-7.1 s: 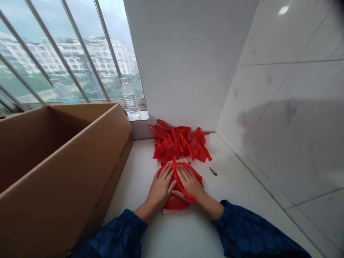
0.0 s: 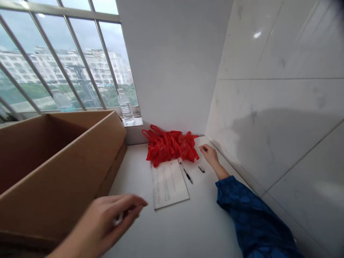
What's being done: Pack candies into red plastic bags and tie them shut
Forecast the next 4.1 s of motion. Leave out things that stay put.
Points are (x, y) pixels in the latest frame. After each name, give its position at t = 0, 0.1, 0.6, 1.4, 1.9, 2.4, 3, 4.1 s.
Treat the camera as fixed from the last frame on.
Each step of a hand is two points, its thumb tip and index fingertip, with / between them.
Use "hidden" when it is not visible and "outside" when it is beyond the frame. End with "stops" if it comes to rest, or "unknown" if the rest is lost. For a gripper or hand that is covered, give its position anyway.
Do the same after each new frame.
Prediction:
red plastic bag: (190, 146) (190, 146) (195, 135) (152, 179) (147, 165) (149, 172) (159, 172) (160, 165)
left hand: (151, 208)/(153, 208) (161, 197)/(162, 200) (153, 168)/(155, 172) (154, 170)/(159, 168) (137, 157)/(141, 155) (147, 156)/(152, 155) (155, 163)/(155, 165) (142, 160)/(147, 151)
right hand: (199, 148)/(199, 149) (195, 146)/(196, 146) (197, 136)/(195, 134) (163, 167)/(162, 166) (183, 155)/(183, 158) (157, 165)/(160, 161) (166, 163)/(170, 165) (179, 154)/(179, 154)

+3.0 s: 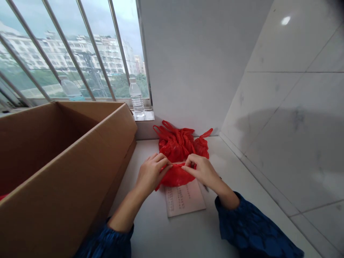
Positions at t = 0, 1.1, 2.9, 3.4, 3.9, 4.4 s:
red plastic bag: (176, 176) (177, 168) (181, 182) (179, 178) (179, 178) (183, 181)
left hand: (171, 164)/(170, 167) (157, 160)/(162, 150) (171, 186)/(172, 189) (164, 187)/(166, 177) (166, 179)/(173, 180) (177, 167)/(169, 170)
right hand: (183, 167)/(188, 169) (199, 157)/(199, 157) (180, 181)/(178, 184) (188, 189)/(180, 171) unknown

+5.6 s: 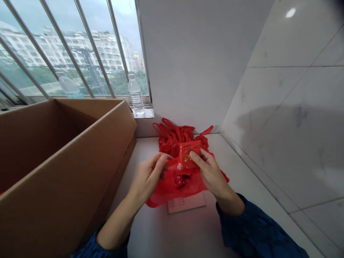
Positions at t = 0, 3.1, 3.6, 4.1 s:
left hand: (167, 157)/(172, 163) (170, 190)/(172, 171) (169, 191)/(171, 171) (170, 187)/(173, 169)
right hand: (189, 154)/(186, 154) (191, 189)/(179, 169) (188, 183)/(180, 169) (180, 176)/(174, 177)

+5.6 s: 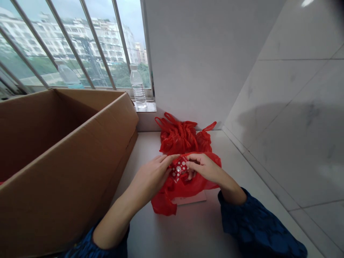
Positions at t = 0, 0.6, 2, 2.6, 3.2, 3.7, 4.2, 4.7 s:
red candy with white dots: (179, 170) (180, 167) (180, 166) (180, 167) (181, 166) (192, 179) hidden hidden
left hand: (168, 167)/(179, 158) (181, 175)/(182, 157) (175, 167)/(179, 160) (174, 166)/(173, 171) (177, 165)/(173, 170) (179, 177)/(182, 177) (172, 185)/(172, 160) (174, 185)/(170, 170)
right hand: (185, 163)/(184, 168) (186, 162)/(184, 162) (181, 171)/(180, 165) (184, 167)/(179, 164) (185, 161)/(186, 162) (197, 171)/(196, 178) (188, 165)/(181, 167) (187, 166)/(180, 157)

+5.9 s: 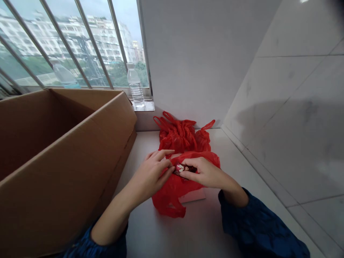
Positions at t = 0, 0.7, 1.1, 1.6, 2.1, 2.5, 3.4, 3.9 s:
red plastic bag: (182, 183) (182, 183) (182, 176) (186, 177) (185, 186) (187, 188) (185, 187) (183, 187)
left hand: (174, 167)/(172, 172) (174, 165)/(172, 170) (180, 212)/(184, 204) (162, 193)/(156, 193) (125, 149)/(115, 141) (142, 158)/(133, 157) (177, 163)/(182, 148) (176, 156)/(185, 152)
right hand: (180, 174)/(184, 177) (183, 180)/(191, 184) (202, 168)/(199, 169) (222, 174)/(231, 181) (254, 140)/(248, 152) (201, 162)/(205, 135) (186, 166)/(185, 171) (187, 158)/(194, 162)

